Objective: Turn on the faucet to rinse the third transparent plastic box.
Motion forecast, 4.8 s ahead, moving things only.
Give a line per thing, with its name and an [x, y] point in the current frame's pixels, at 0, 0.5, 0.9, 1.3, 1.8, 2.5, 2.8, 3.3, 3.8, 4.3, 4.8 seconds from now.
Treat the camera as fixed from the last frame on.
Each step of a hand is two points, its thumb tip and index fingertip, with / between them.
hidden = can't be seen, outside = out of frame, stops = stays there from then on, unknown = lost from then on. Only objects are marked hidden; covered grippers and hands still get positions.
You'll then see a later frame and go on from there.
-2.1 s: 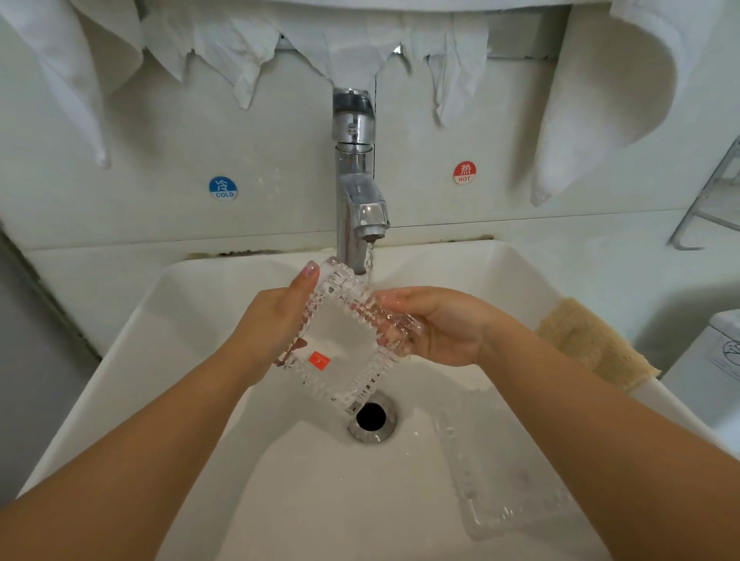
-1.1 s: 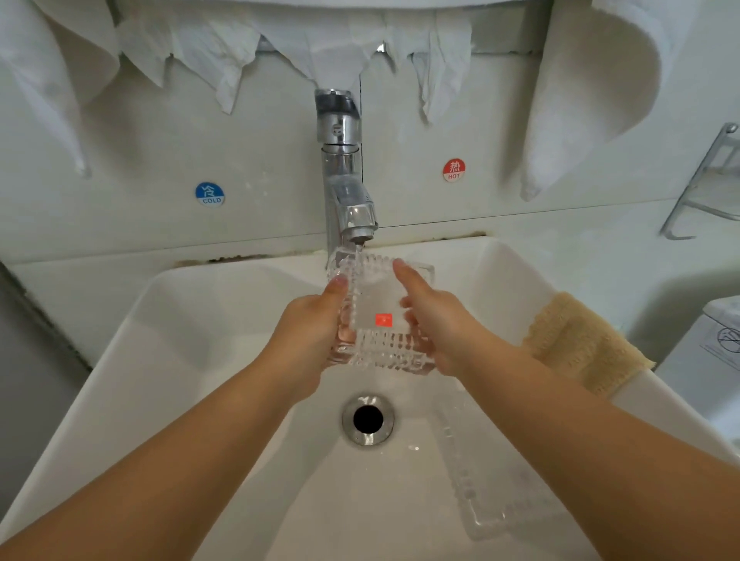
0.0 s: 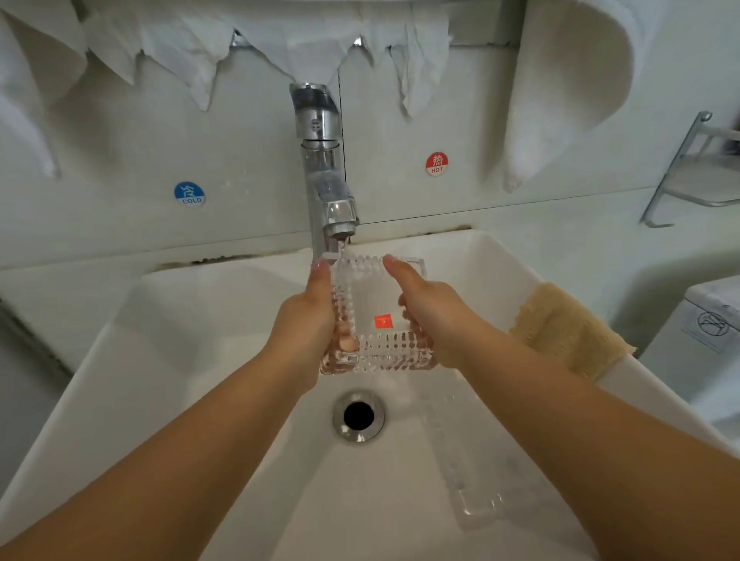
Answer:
small clear ribbed box with red sticker: [376, 312] [364, 308] [361, 315] [340, 309] [336, 317] [341, 323] [341, 318] [352, 312] [355, 319] [352, 335] [355, 341]
left hand: [321, 260]/[356, 305] [336, 252]/[361, 280] [312, 273]/[350, 326] [318, 280]/[368, 345] [303, 304]/[341, 313] [311, 333]/[305, 291] [309, 329]/[323, 317] [256, 313]/[269, 329] [257, 322]/[279, 340] [314, 330]/[325, 361] [326, 352]/[326, 365]
right hand: [386, 255]/[393, 301] [386, 258]/[391, 314] [366, 251]/[390, 293] [325, 283]/[372, 278] [360, 242]/[346, 273] [368, 326]/[358, 313] [369, 307]/[362, 295] [378, 303]/[369, 297] [376, 308]/[371, 304] [371, 316]/[368, 315] [374, 321]/[374, 322]

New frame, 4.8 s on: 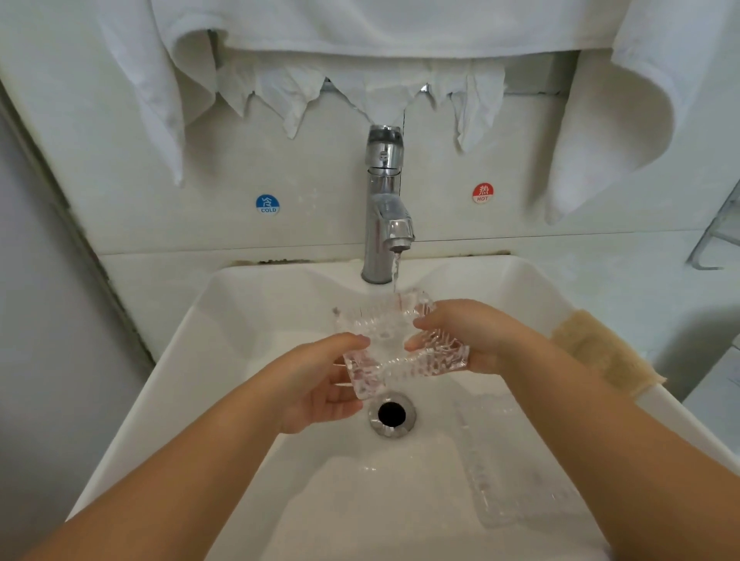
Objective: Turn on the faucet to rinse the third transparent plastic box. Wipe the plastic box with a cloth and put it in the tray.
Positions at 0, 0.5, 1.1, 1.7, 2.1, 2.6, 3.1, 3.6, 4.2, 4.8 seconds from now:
small clear ribbed box with red sticker: [398, 344] [403, 320] [403, 293] [361, 334] [361, 345] [380, 343] [448, 309] [469, 294] [493, 271] [486, 296]
tan cloth: [605, 352] [605, 352] [605, 352] [605, 352] [605, 352] [605, 352] [605, 352] [605, 352] [592, 379] [612, 302]
left hand: [373, 349]/[371, 361] [383, 321]/[377, 319] [361, 285]/[356, 277] [285, 322]/[310, 302] [281, 344]/[299, 326] [297, 332]/[319, 313] [385, 314]/[389, 283] [427, 277]/[412, 258] [473, 293]/[463, 281] [469, 316]/[466, 310]
right hand: [415, 328]/[415, 329] [421, 317]/[417, 297] [462, 313]/[438, 304] [459, 297]/[446, 274] [407, 199]/[412, 95] [438, 236]/[412, 175] [467, 316]/[459, 314] [503, 303]/[501, 301] [591, 327]/[605, 295] [636, 275]/[627, 283]

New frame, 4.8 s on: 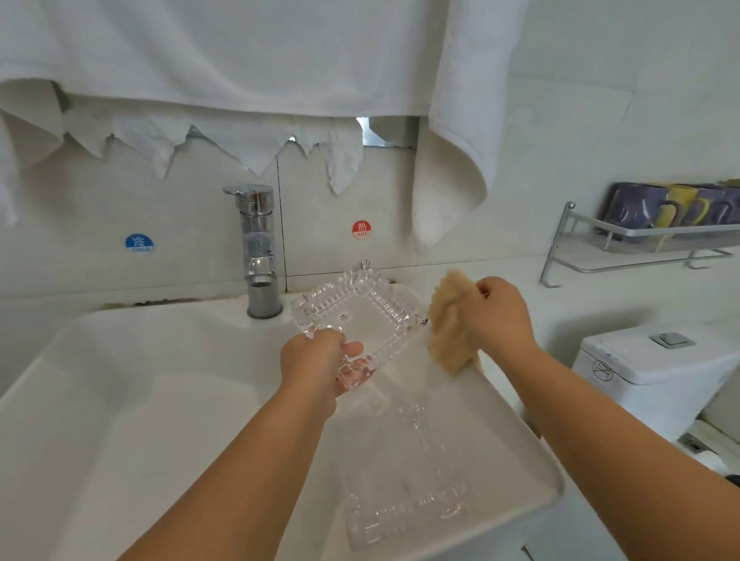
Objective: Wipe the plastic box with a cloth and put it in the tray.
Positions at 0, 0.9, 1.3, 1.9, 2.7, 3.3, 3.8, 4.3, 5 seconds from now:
small clear ribbed box with red sticker: [357, 323] [350, 318] [352, 323] [365, 327] [365, 330] [347, 315] [342, 311] [370, 312] [369, 330]
tan cloth: [454, 320] [378, 295] [383, 299] [398, 291] [400, 295] [381, 315] [390, 332] [413, 308] [403, 320]
left hand: [342, 343]/[340, 337] [334, 331]/[337, 325] [334, 331]/[338, 328] [340, 330]/[350, 330] [335, 336]/[344, 332] [327, 315]/[322, 320] [317, 315]/[321, 319] [356, 322]/[362, 328] [342, 336]/[355, 320]
right hand: [474, 295]/[468, 303] [379, 287]/[390, 301] [392, 304]/[383, 299] [400, 288]/[392, 294] [400, 295]/[395, 283] [380, 300]/[380, 316] [380, 328]/[374, 330] [404, 304]/[416, 314] [401, 303]/[404, 329]

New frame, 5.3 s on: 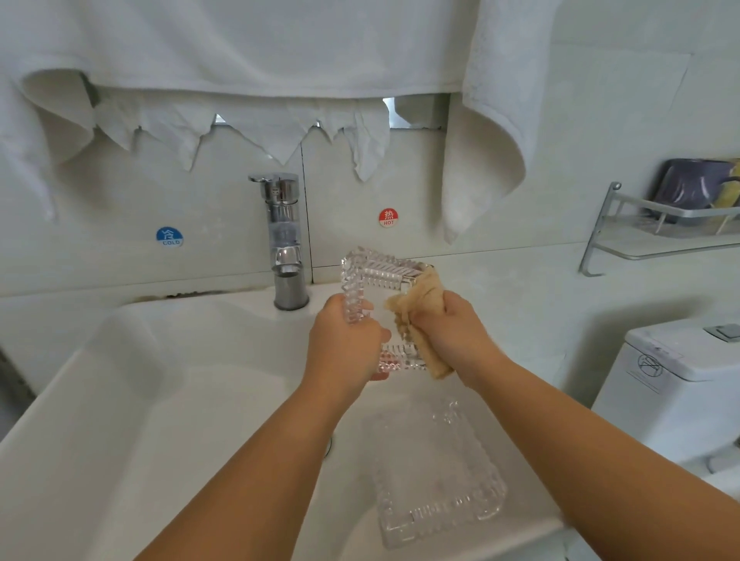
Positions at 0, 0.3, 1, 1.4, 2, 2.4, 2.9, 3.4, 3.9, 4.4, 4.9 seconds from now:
small clear ribbed box with red sticker: [387, 310] [396, 310] [388, 285] [406, 318] [402, 312] [402, 303] [393, 285] [387, 271] [388, 290] [401, 315] [392, 294]
tan cloth: [421, 313] [431, 303] [424, 326] [447, 304] [442, 308] [439, 299] [426, 305] [422, 305] [446, 287] [440, 297] [433, 295]
left hand: [365, 327]/[374, 303] [383, 329]/[386, 303] [387, 294]/[385, 274] [386, 325]/[392, 321] [378, 328]/[386, 313] [377, 317]/[389, 303] [366, 301]/[378, 291] [365, 303]/[380, 277] [388, 312]/[386, 299] [383, 331]/[389, 309] [383, 317]/[385, 284]
right hand: [413, 306]/[405, 312] [429, 287]/[424, 313] [403, 315]/[393, 317] [433, 309]/[434, 299] [432, 299]/[418, 310] [435, 277]/[437, 313] [418, 284]/[421, 327] [401, 302]/[401, 307] [425, 285]/[437, 294] [427, 291]/[418, 303] [416, 292]/[416, 305]

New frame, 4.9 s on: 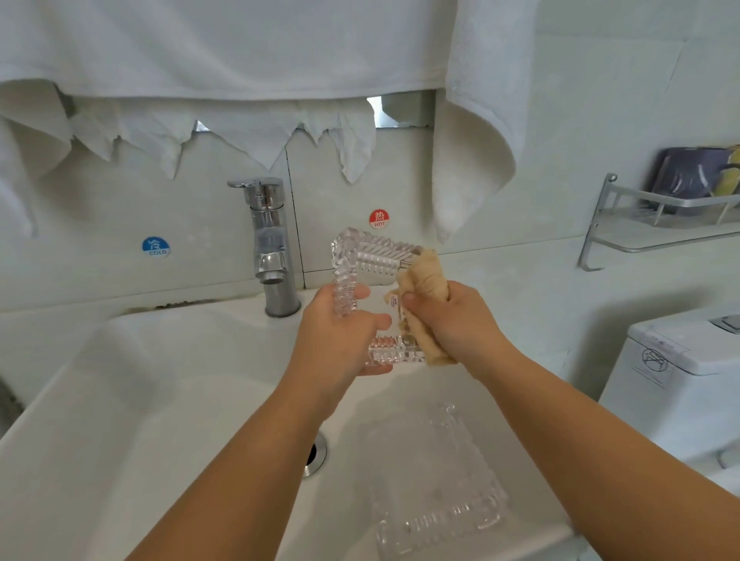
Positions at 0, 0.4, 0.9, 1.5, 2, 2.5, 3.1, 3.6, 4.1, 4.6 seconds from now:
small clear ribbed box with red sticker: [382, 297] [369, 290] [380, 279] [385, 276] [384, 322] [374, 301] [358, 281] [356, 300] [367, 312] [370, 315]
tan cloth: [424, 297] [412, 319] [413, 316] [423, 314] [434, 303] [420, 296] [413, 316] [422, 299] [364, 319] [385, 278]
left hand: [372, 322]/[373, 288] [380, 304]/[365, 277] [376, 300]/[380, 270] [390, 300]/[380, 259] [357, 312]/[364, 311] [350, 307]/[360, 307] [334, 286]/[344, 281] [315, 253]/[351, 301] [325, 270]/[364, 302] [337, 273]/[367, 311]
right hand: [407, 295]/[407, 307] [391, 326]/[383, 322] [392, 329]/[388, 322] [395, 303]/[391, 300] [417, 303]/[419, 307] [406, 296]/[405, 318] [390, 308]/[382, 327] [407, 292]/[427, 291] [353, 348]/[349, 322] [389, 291]/[391, 305]

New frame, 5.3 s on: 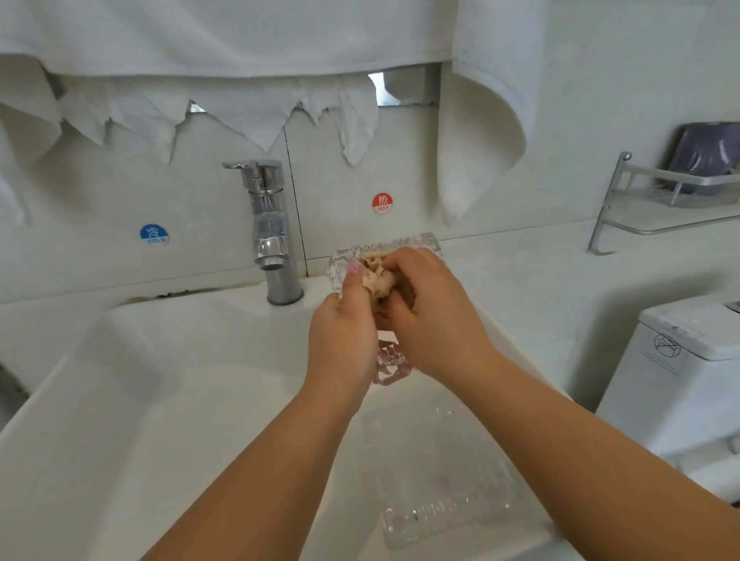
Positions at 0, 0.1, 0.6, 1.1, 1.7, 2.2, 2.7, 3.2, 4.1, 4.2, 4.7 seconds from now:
small clear ribbed box with red sticker: [388, 305] [378, 304] [378, 311] [352, 318] [376, 310] [362, 317] [377, 310] [371, 309] [399, 323] [395, 336] [392, 311]
tan cloth: [378, 281] [384, 273] [436, 279] [358, 346] [411, 302] [398, 296] [412, 297] [410, 306] [440, 290] [430, 291] [429, 267]
left hand: [353, 260]/[394, 289] [348, 260]/[382, 298] [333, 261]/[367, 305] [316, 277]/[343, 310] [330, 262]/[348, 303] [324, 266]/[341, 312] [330, 255]/[350, 304] [326, 255]/[347, 305] [364, 284]/[371, 306] [374, 283]/[372, 318] [369, 258]/[369, 297]
right hand: [392, 284]/[377, 284] [400, 276]/[389, 285] [451, 259]/[427, 246] [381, 376]/[364, 342] [389, 312]/[379, 288] [390, 286]/[376, 269] [413, 254]/[375, 285] [418, 243]/[388, 285] [435, 263]/[421, 266] [422, 267]/[408, 273] [419, 239]/[418, 240]

